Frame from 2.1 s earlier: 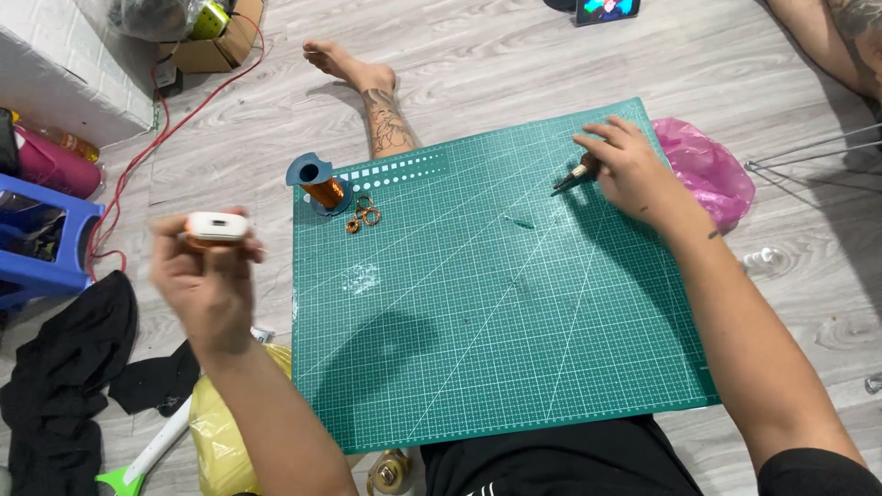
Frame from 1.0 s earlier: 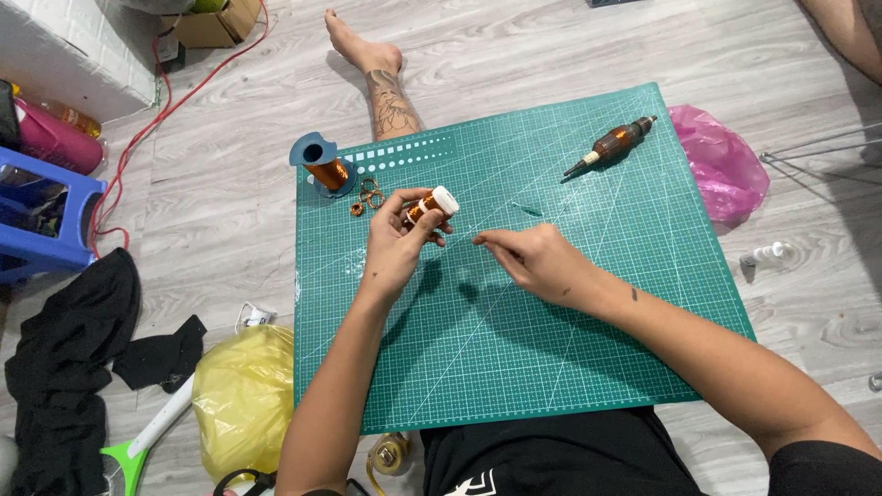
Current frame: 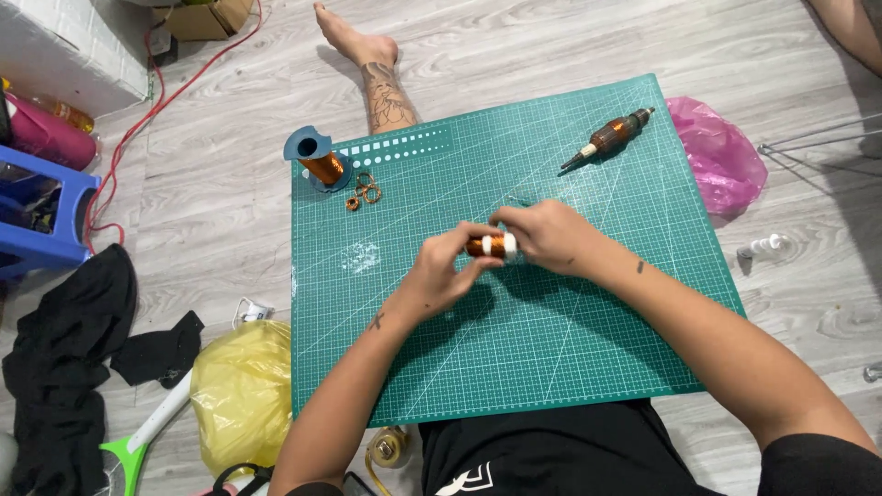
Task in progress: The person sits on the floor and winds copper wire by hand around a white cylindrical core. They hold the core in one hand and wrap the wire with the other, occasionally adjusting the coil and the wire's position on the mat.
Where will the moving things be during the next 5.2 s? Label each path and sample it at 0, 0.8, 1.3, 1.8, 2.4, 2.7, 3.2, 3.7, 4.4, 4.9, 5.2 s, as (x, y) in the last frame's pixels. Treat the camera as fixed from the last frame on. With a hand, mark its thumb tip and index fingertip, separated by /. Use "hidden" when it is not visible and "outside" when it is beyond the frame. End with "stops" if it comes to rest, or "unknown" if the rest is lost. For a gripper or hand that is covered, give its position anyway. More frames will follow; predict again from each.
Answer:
white charger core wound with copper wire: (491, 245) (459, 221) (487, 247) (451, 211) (476, 238) (484, 249) (453, 212) (433, 200) (422, 196) (421, 195) (431, 198)
left hand: (495, 258)/(496, 231) (475, 229)/(466, 212) (493, 257)/(494, 233) (459, 220)/(457, 199) (481, 250)/(480, 229) (486, 264)/(489, 239) (460, 227)/(457, 202) (437, 212)/(432, 189) (424, 207)/(417, 185) (421, 205)/(414, 183) (433, 207)/(426, 185)
right hand: (511, 221)/(498, 224) (507, 238)/(484, 232) (508, 211)/(497, 210) (496, 242)/(489, 241) (510, 217)/(499, 215) (515, 211)/(503, 212) (500, 228)/(488, 229) (498, 214)/(487, 223) (493, 223)/(484, 214) (490, 228)/(482, 222) (487, 234)/(479, 227)

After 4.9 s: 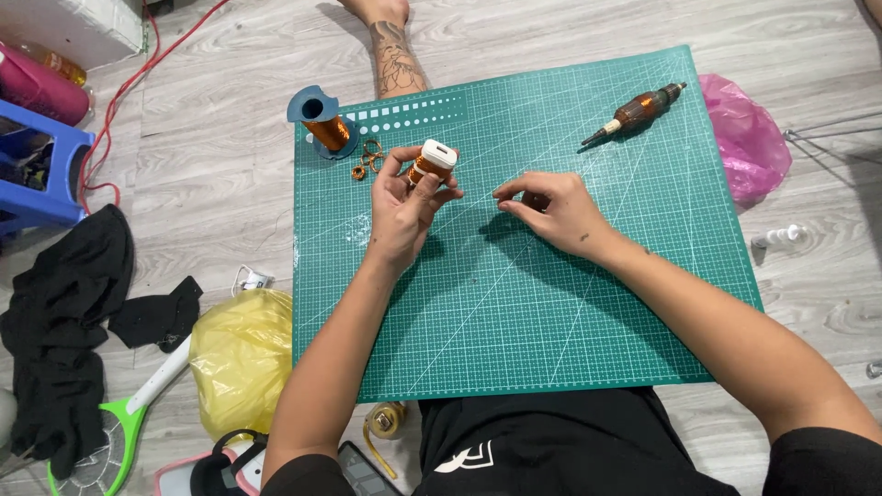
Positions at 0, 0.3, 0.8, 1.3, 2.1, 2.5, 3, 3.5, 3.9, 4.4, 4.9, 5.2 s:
white charger core wound with copper wire: (433, 163) (444, 166) (434, 159) (478, 199) (487, 208) (480, 203) (477, 203) (477, 196) (481, 200) (490, 217) (489, 226) (483, 218)
left hand: (433, 173)/(426, 149) (446, 175)/(439, 152) (439, 168)/(430, 148) (480, 214)/(482, 187) (493, 221)/(498, 194) (490, 209)/(499, 188) (490, 205)/(495, 191) (487, 199)/(495, 182) (486, 206)/(494, 184) (494, 231)/(507, 199) (499, 247)/(507, 209) (496, 243)/(495, 201)
right hand: (504, 200)/(496, 194) (501, 207)/(493, 200) (500, 207)/(493, 203) (510, 196)/(505, 195) (515, 189)/(511, 184) (520, 184)/(518, 183) (506, 205)/(501, 204) (502, 227)/(496, 221) (506, 210)/(505, 206) (511, 206)/(511, 203) stops

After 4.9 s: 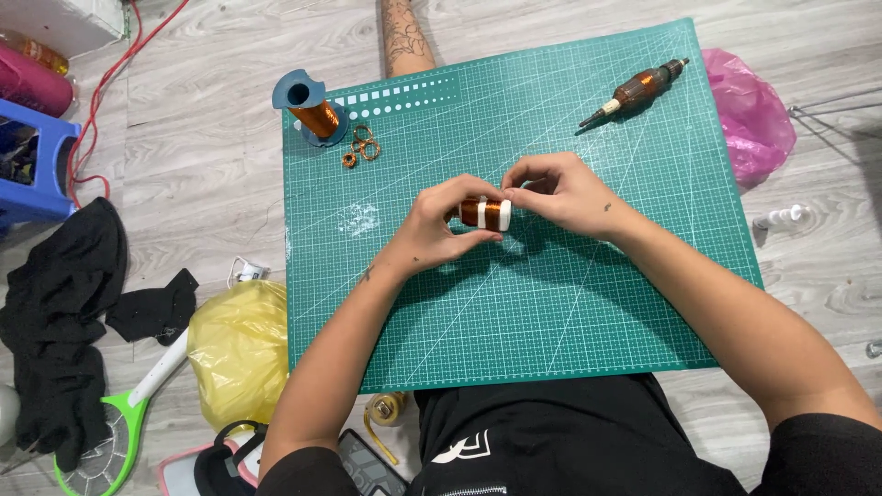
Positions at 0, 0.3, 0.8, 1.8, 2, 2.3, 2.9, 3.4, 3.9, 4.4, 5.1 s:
left hand: (495, 235)/(502, 196) (492, 231)/(490, 188) (485, 223)/(491, 187) (495, 230)/(495, 195) (493, 232)/(493, 200) (488, 229)/(490, 196) (489, 229)/(488, 195) (487, 212)/(489, 185) (495, 215)/(498, 188) (491, 207)/(494, 186) (489, 205)/(494, 194)
right hand: (510, 196)/(502, 196) (511, 194)/(503, 193) (506, 194)/(501, 193) (514, 187)/(506, 187) (511, 186)/(493, 185) (510, 189)/(493, 193) (508, 197)/(502, 190) (505, 196)/(498, 179) (511, 190)/(491, 155) (510, 198)/(485, 139) (511, 197)/(491, 120)

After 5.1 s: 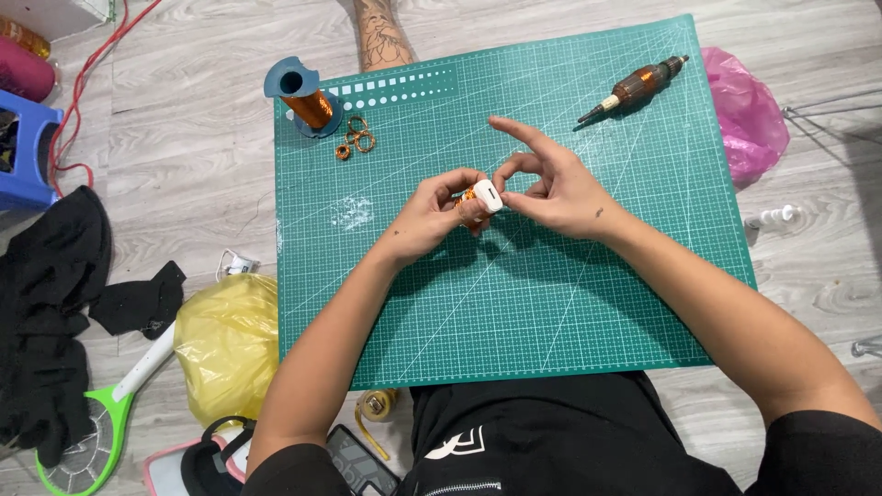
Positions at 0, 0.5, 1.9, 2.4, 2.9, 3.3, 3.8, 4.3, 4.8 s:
white charger core wound with copper wire: (481, 198) (483, 199) (443, 159) (465, 179) (498, 207) (490, 192) (465, 168) (495, 204) (481, 189)
dark motor armature with metal shaft: (637, 88) (637, 88) (637, 88) (637, 88) (637, 88) (637, 88) (626, 96) (621, 109) (597, 116)
left hand: (487, 200)/(491, 189) (487, 199)/(494, 187) (453, 156)/(445, 146) (477, 187)/(468, 167) (491, 217)/(503, 192) (491, 201)/(492, 170) (475, 179)/(469, 148) (489, 213)/(499, 185) (485, 199)/(490, 165)
right hand: (510, 192)/(490, 113) (510, 187)/(487, 121) (492, 199)/(484, 191) (498, 193)/(491, 190) (521, 168)/(509, 162) (503, 196)/(497, 202) (506, 188)/(503, 190) (519, 164)/(509, 164) (511, 184)/(501, 186)

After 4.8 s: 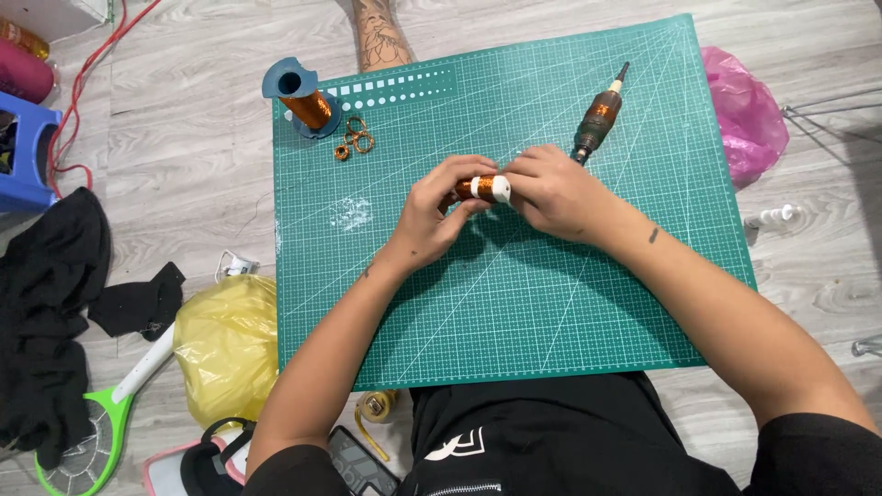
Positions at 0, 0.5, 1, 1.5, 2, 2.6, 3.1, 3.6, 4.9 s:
white charger core wound with copper wire: (482, 189) (442, 151) (367, 126) (218, 112) (377, 164) (442, 165) (489, 210) (470, 184) (453, 168)
dark motor armature with metal shaft: (599, 117) (598, 121) (605, 105) (606, 102) (620, 102) stops
left hand: (486, 200)/(492, 165) (451, 164)/(449, 134) (380, 125)/(367, 105) (232, 112)/(197, 91) (386, 176)/(384, 138) (455, 175)/(453, 147) (494, 221)/(496, 196) (482, 200)/(479, 166) (465, 181)/(457, 154)
right hand: (513, 185)/(502, 186) (627, 126)/(592, 97) (620, 120)/(614, 86) (626, 118)/(620, 77) (517, 188)/(498, 120) (487, 216)/(473, 208) (520, 175)/(502, 174) (509, 201)/(494, 200) (502, 218)/(501, 224)

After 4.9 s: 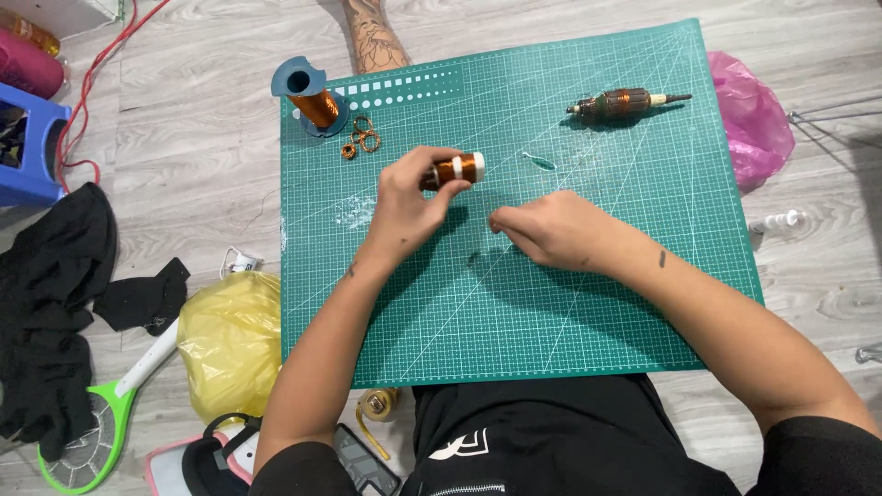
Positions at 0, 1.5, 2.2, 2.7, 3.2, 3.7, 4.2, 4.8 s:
white charger core wound with copper wire: (456, 168) (476, 182) (472, 182) (478, 189) (475, 187) (478, 190) (495, 223) (487, 214)
left hand: (468, 181)/(461, 154) (483, 195)/(481, 168) (476, 197)/(476, 173) (480, 200)/(482, 174) (479, 201)/(478, 173) (483, 204)/(483, 176) (491, 227)/(498, 203) (490, 229)/(491, 200)
right hand: (505, 219)/(504, 224) (505, 223)/(505, 231) (516, 213)/(518, 224) (509, 223)/(511, 233) (509, 231)/(509, 240) (511, 233)/(512, 245) (517, 198)/(511, 210) (513, 210)/(504, 216)

